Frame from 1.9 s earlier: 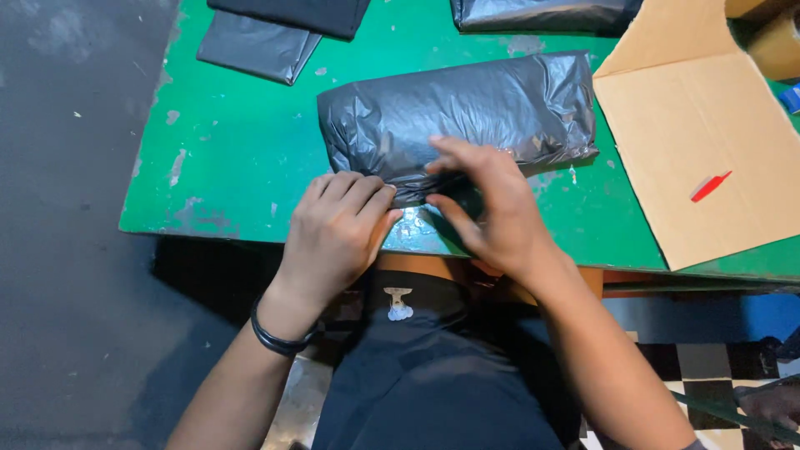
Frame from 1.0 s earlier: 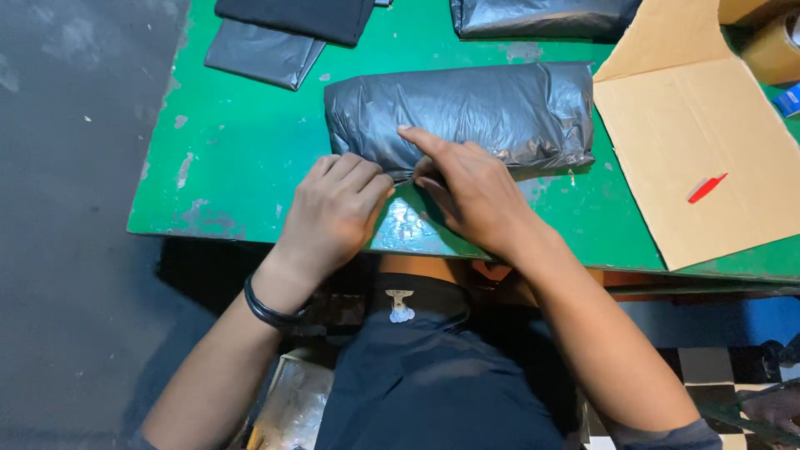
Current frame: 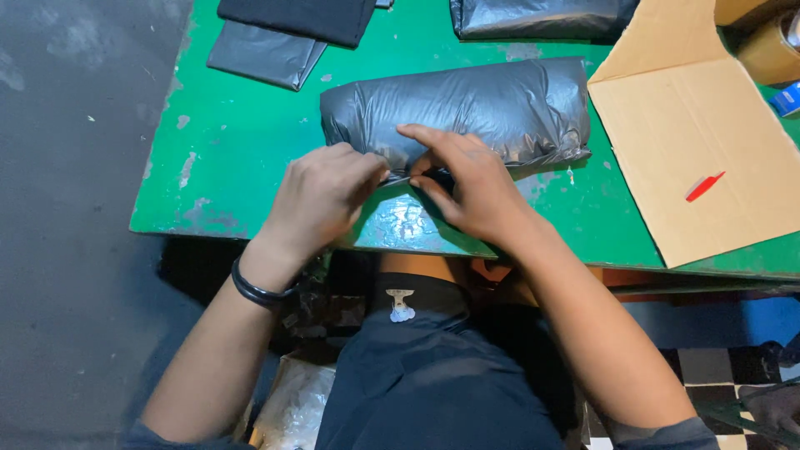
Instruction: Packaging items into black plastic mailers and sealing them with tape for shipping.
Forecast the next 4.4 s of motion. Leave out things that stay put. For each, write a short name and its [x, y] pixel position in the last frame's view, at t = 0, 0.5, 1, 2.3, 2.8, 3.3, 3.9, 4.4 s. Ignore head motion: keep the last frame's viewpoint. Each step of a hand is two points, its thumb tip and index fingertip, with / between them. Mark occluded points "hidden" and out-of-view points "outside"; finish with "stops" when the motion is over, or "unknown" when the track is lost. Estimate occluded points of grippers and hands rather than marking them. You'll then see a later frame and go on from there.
black plastic-wrapped parcel: [455, 117] [455, 115] [457, 113] [452, 119] [455, 118] [455, 116] [461, 117] [476, 110]
left hand: [376, 170]/[375, 183] [389, 172]/[385, 174] [387, 172]/[389, 166] [381, 175]/[388, 172] [382, 178]/[391, 161] [381, 176]/[407, 179] [452, 158]/[455, 91] [488, 113]/[473, 54]
right hand: [411, 180]/[397, 127] [415, 174]/[406, 111] [418, 174]/[410, 114] [410, 174]/[409, 159] [412, 172]/[416, 124] [420, 157]/[431, 109] [555, 111]/[557, 79] [542, 101]/[551, 50]

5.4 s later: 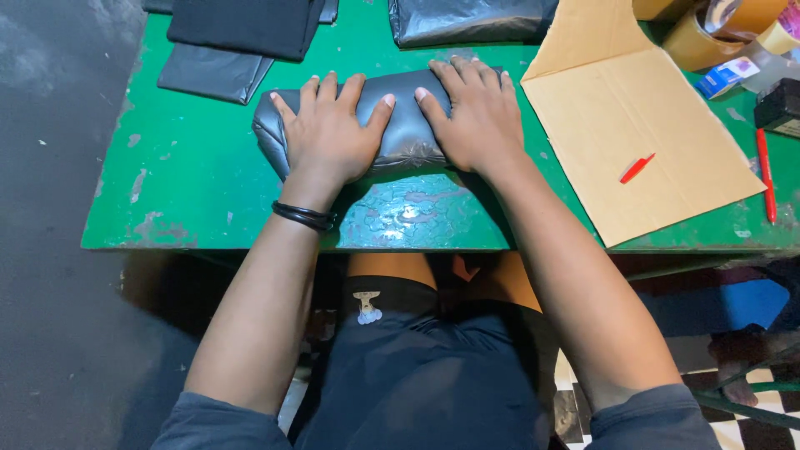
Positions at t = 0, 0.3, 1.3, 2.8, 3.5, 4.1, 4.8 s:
black plastic-wrapped parcel: [388, 122] [383, 123] [383, 126] [388, 124] [393, 121] [386, 97] [405, 82]
left hand: [389, 99]/[364, 78] [388, 110]/[352, 61] [280, 125]/[261, 105] [338, 115]/[307, 88] [398, 180]/[394, 114] [368, 135]/[378, 89] [295, 49]/[304, 39]
right hand: [422, 94]/[431, 63] [422, 97]/[432, 63] [425, 99]/[437, 65] [429, 97]/[435, 62] [431, 107]/[432, 65] [467, 154]/[454, 71] [526, 37]/[521, 38]

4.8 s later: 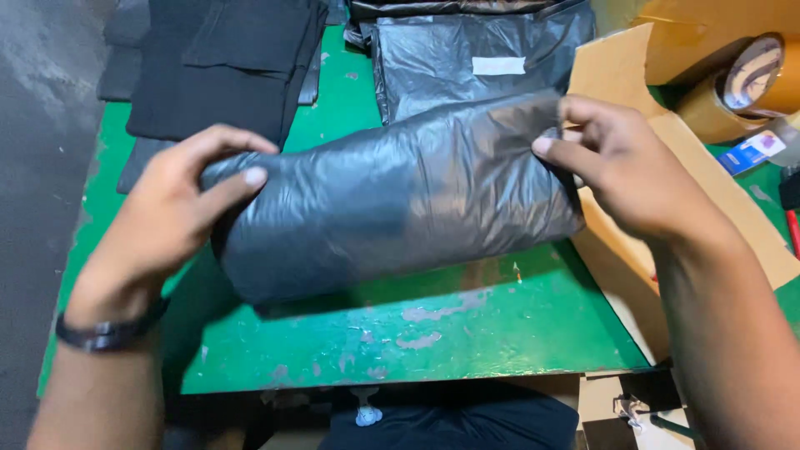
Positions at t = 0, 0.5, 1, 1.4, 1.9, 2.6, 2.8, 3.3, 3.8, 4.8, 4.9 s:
black plastic-wrapped parcel: [394, 200] [447, 220] stops
black plastic parcel with white label: [475, 65] [478, 60] [448, 72] [445, 70] [420, 70] [439, 109] [441, 132] [442, 134] [443, 129] [402, 176] [387, 180]
left hand: [262, 175]/[273, 156] [449, 119]/[465, 86] [410, 112]/[429, 73] [422, 114]/[448, 79] [363, 74]/[387, 51] [376, 117]/[396, 119] [385, 123]/[380, 134] [451, 204]/[468, 111] [424, 164]/[421, 122] [483, 248]/[514, 174] [479, 246]/[507, 173]
right hand: [532, 144]/[526, 145] [538, 110]/[546, 97] [546, 111]/[555, 115] [544, 111]/[551, 97] [584, 127]/[555, 35] [580, 114]/[542, 74] [535, 116]/[651, 26] [522, 131]/[538, 103] [540, 191]/[551, 77] [593, 248]/[585, 193] [638, 330]/[629, 270]

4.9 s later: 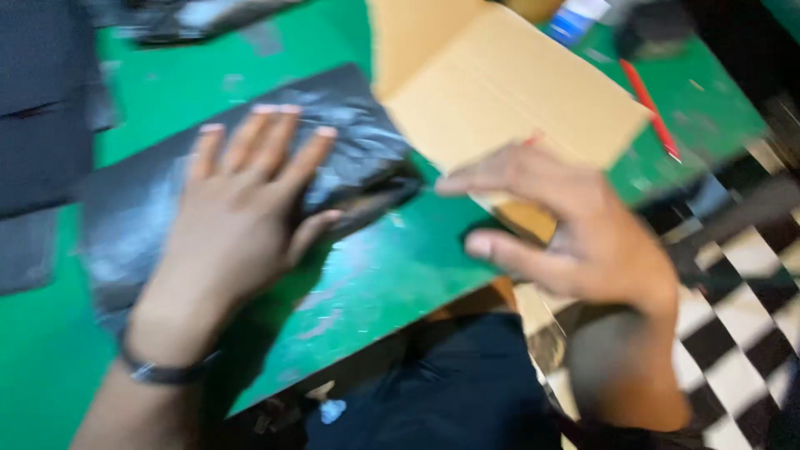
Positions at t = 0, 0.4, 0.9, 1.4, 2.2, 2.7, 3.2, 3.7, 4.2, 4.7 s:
small piece of clear tape: hidden hidden hidden hidden hidden hidden hidden [683, 164] [632, 198] [385, 205]
left hand: [334, 217]/[325, 133] [511, 264]/[542, 214] [598, 241]/[614, 200] [592, 246]/[613, 202] [596, 245]/[608, 208] [621, 244]/[636, 203] [591, 240]/[608, 213] [587, 239]/[605, 215] [629, 199]/[619, 171] [378, 184]/[368, 193]
right hand: [470, 245]/[444, 191] [728, 197]/[728, 199] [650, 188]/[654, 193] [658, 189]/[653, 190] [648, 185]/[655, 191] [652, 186]/[660, 194] [647, 177]/[657, 185] [677, 168]/[724, 151] [653, 192]/[699, 175] [426, 223]/[434, 182]

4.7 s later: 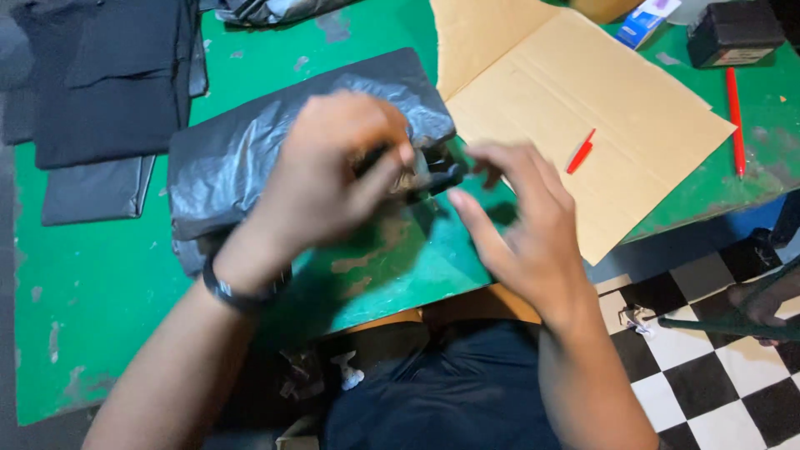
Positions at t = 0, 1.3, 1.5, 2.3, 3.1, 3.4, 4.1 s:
black plastic parcel with white label: [310, 144] [299, 138] stops
left hand: [412, 147]/[402, 156] [388, 141]/[380, 150] [389, 139]/[379, 153] [384, 138]/[387, 148] [398, 136]/[384, 151] [396, 139]/[387, 155] [390, 133]/[387, 143]
right hand: [454, 193]/[466, 155] [411, 149]/[408, 128] [421, 145]/[407, 126] [418, 130]/[405, 112] [416, 138]/[405, 119] [415, 140]/[403, 127] [416, 141]/[406, 127]

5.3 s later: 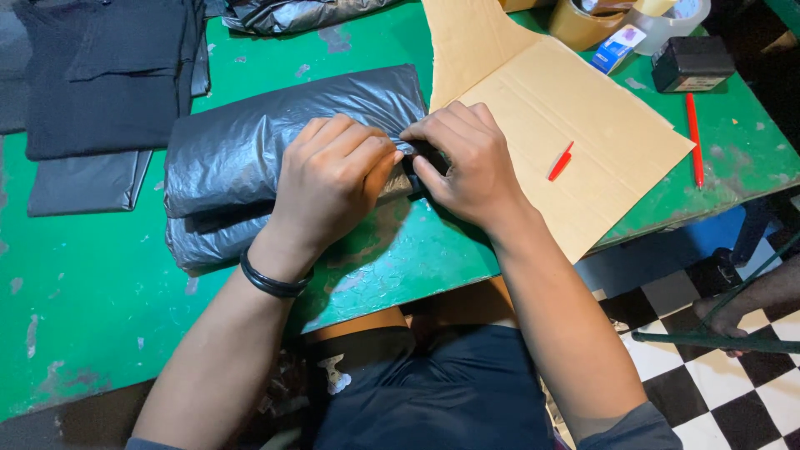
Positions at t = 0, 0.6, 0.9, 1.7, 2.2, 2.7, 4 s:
left hand: [395, 140]/[388, 156] [393, 137]/[385, 146] [391, 134]/[382, 148] [390, 147]/[381, 150] [386, 141]/[378, 143] [379, 135]/[374, 147] [391, 155]/[380, 159]

